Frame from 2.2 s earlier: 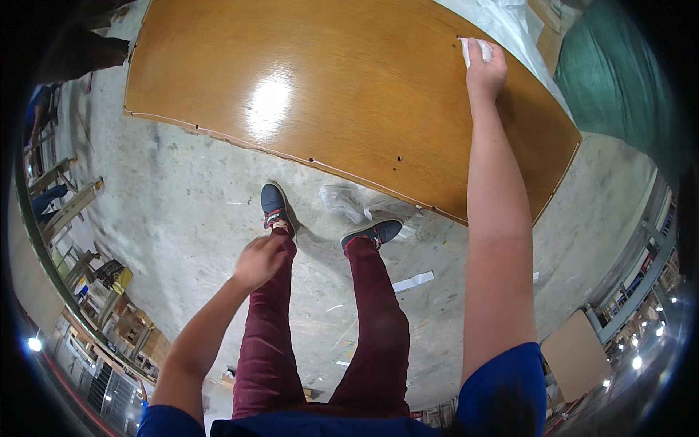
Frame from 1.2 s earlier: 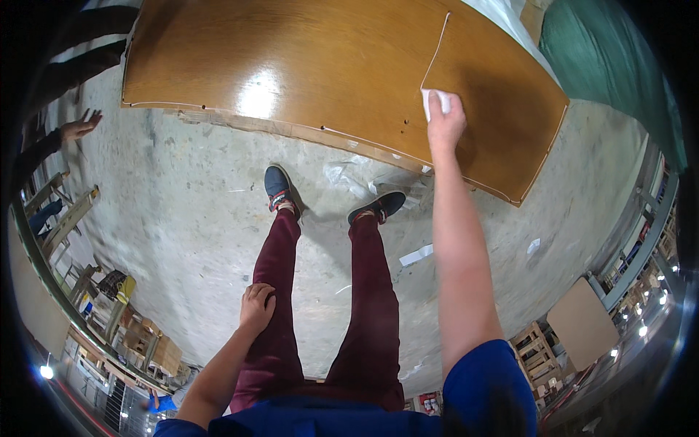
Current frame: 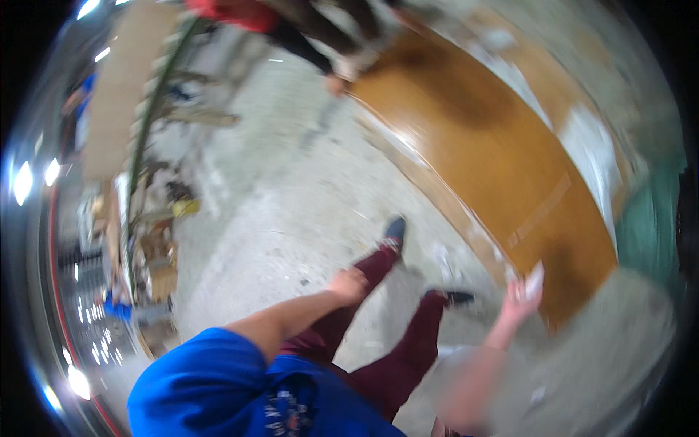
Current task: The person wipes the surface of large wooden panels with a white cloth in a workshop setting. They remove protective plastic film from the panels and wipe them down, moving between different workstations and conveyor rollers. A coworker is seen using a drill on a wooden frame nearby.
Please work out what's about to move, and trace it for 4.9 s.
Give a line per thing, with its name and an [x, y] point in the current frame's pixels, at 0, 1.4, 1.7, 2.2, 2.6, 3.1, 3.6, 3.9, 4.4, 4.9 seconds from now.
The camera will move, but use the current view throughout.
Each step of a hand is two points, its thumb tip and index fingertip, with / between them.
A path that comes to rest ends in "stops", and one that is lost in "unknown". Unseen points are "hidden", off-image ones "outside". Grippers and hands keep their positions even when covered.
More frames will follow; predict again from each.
white cloth-like bundle: [533, 283] [176, 277] [158, 263] [134, 281] [127, 266] [117, 253] [117, 241] [117, 223] [117, 187] [117, 184]
left hand: [363, 289]/[363, 285] [208, 333]/[211, 328] [221, 353]/[225, 354] [210, 355]/[215, 353] [173, 328]/[176, 327] [163, 306]/[166, 306] [127, 263]/[127, 261] [117, 233]/[116, 230] [119, 224]/[118, 220] [120, 225]/[118, 221]
right hand: [539, 282]/[538, 270] [172, 272]/[172, 273] [156, 256]/[155, 267] [132, 276]/[133, 286] [125, 261]/[125, 268] [115, 249]/[115, 254] [115, 238]/[115, 239] [115, 220]/[116, 223] [115, 186]/[117, 184] [115, 185]/[118, 182]

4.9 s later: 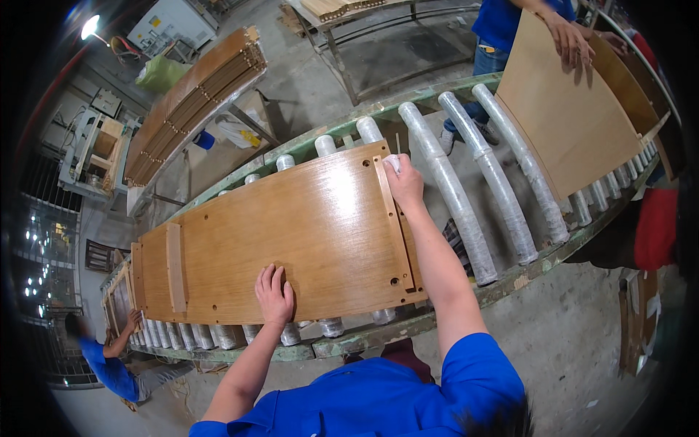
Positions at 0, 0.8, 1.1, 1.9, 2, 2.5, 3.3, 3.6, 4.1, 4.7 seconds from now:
white cloth-like bundle: [391, 164] [419, 251] [428, 286] [400, 145] [400, 143] [400, 151] [419, 211] [423, 217] [439, 283] [439, 298]
right hand: [386, 162]/[394, 160] [415, 249]/[421, 247] [426, 283]/[430, 279] [391, 142]/[400, 136] [391, 140]/[400, 134] [392, 147]/[400, 145] [413, 207]/[420, 202] [416, 214]/[422, 210] [433, 282]/[438, 274] [433, 296]/[439, 289]

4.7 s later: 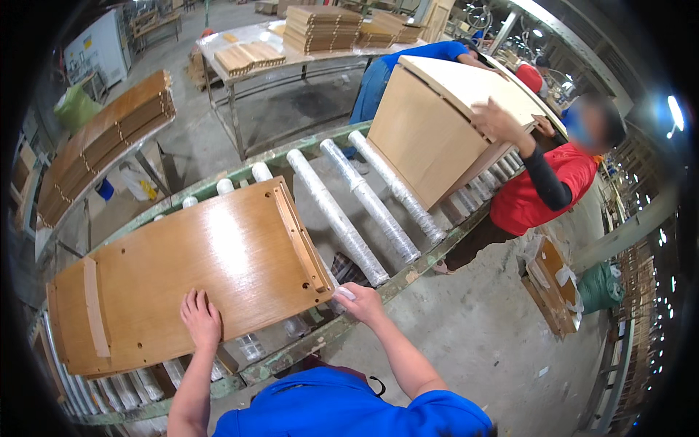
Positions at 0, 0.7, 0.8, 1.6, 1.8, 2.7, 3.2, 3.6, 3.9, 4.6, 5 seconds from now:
white cloth-like bundle: [343, 296] [217, 333] [194, 321] [107, 254] [109, 265] [128, 317] [116, 250] [115, 251] [117, 272] [130, 339] [132, 342]
left hand: [210, 306]/[200, 293] [97, 340]/[96, 334] [96, 336]/[93, 331] [106, 340]/[96, 330] [108, 338]/[98, 326] [111, 337]/[102, 319] stops
right hand: [337, 295]/[341, 289] [223, 322]/[204, 326] [198, 312]/[187, 321] [102, 254]/[109, 251] [104, 267]/[111, 263] [125, 308]/[126, 305] [110, 245]/[118, 242] [109, 247]/[118, 244] [110, 268]/[119, 264] [125, 335]/[132, 332] [127, 337]/[133, 335]

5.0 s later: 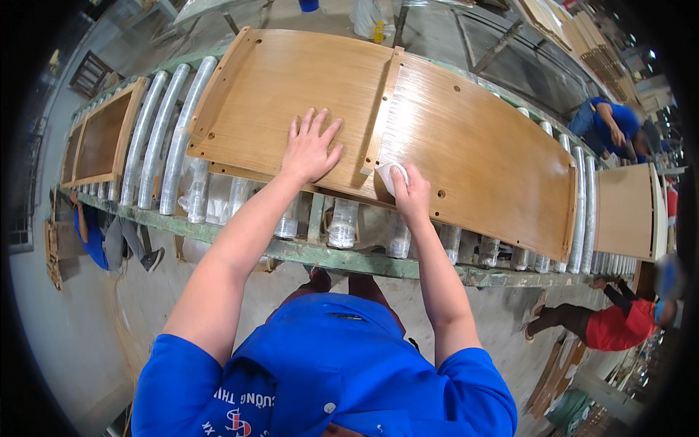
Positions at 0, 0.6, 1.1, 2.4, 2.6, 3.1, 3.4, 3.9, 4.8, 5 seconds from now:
white cloth-like bundle: [391, 177] [380, 168] [206, 92] [249, 24] [251, 22] [243, 34] [237, 44] [223, 70] [195, 126] [188, 136]
left hand: [340, 145]/[338, 119] [338, 151]/[339, 126] [335, 150]/[338, 125] [333, 145]/[340, 125] [335, 146]/[341, 126] [333, 145]/[339, 125] [331, 145]/[338, 125] [330, 143]/[336, 125] [338, 144]/[344, 128] [332, 130]/[335, 112]
right hand: [393, 168]/[395, 169] [388, 157]/[369, 152] [197, 89]/[203, 87] [240, 27]/[251, 18] [240, 23]/[252, 14] unknown

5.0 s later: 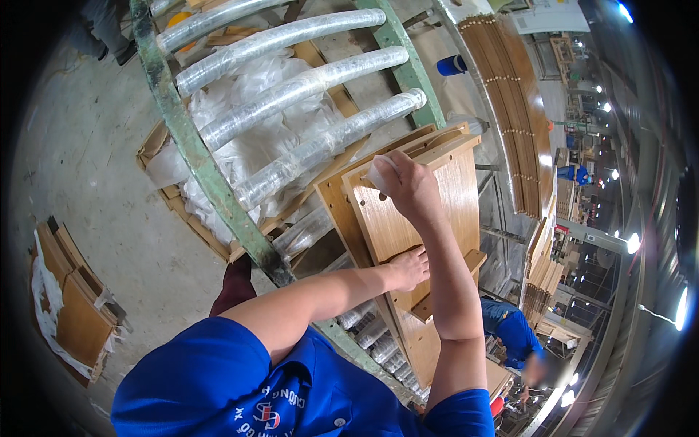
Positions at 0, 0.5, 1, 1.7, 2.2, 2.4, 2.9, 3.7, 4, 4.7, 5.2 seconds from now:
white cloth-like bundle: [381, 173] [381, 194] [381, 208] [400, 281] [400, 307] [401, 312] [410, 344] [412, 360] [415, 372] [414, 381] [417, 391]
left hand: [425, 276]/[434, 264] [332, 314]/[337, 310] [279, 263]/[282, 259] [307, 276]/[310, 273] [333, 292]/[335, 289] [340, 303]/[341, 300] [358, 328]/[364, 327] [381, 303]/[412, 286] [381, 302]/[414, 284] [380, 302]/[412, 280] [380, 302]/[411, 277]
right hand: [381, 163]/[385, 165] [384, 188]/[390, 185] [385, 203]/[388, 200] [408, 276]/[404, 274] [408, 305]/[404, 303] [410, 311]/[406, 307] [417, 343]/[413, 340] [419, 361]/[415, 357] [422, 374]/[417, 370] [420, 383]/[417, 380] [423, 394]/[420, 392]

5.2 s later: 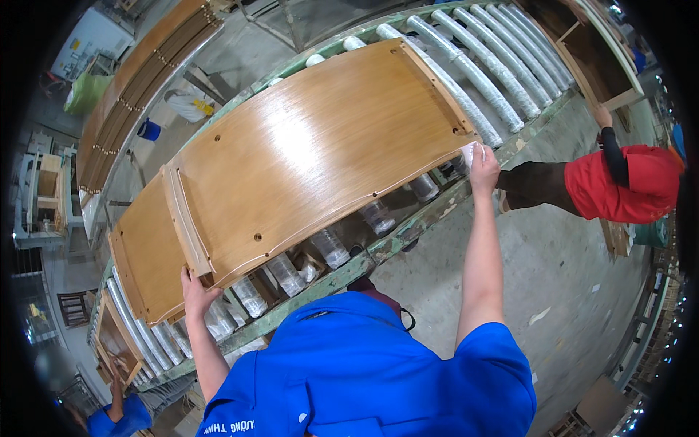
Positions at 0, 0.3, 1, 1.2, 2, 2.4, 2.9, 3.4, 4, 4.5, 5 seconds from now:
white cloth-like bundle: [471, 154] [479, 151] [371, 146] [318, 148] [158, 370] [142, 387] [147, 385] [136, 375] [131, 365] [173, 400] [149, 368]
short wooden slat: [117, 362] [117, 362] [117, 362] [117, 362] [117, 362] [117, 362] [117, 362] [117, 362] [117, 362] [121, 366] [114, 377]
right hand: [478, 143]/[477, 145] [486, 140]/[485, 143] [466, 128]/[461, 119] [322, 130]/[309, 140] [153, 369]/[148, 371] [138, 385]/[137, 389] [144, 380]/[141, 386] [132, 370]/[128, 372] [128, 361]/[123, 359] [170, 398]/[164, 390] [148, 367]/[141, 361]

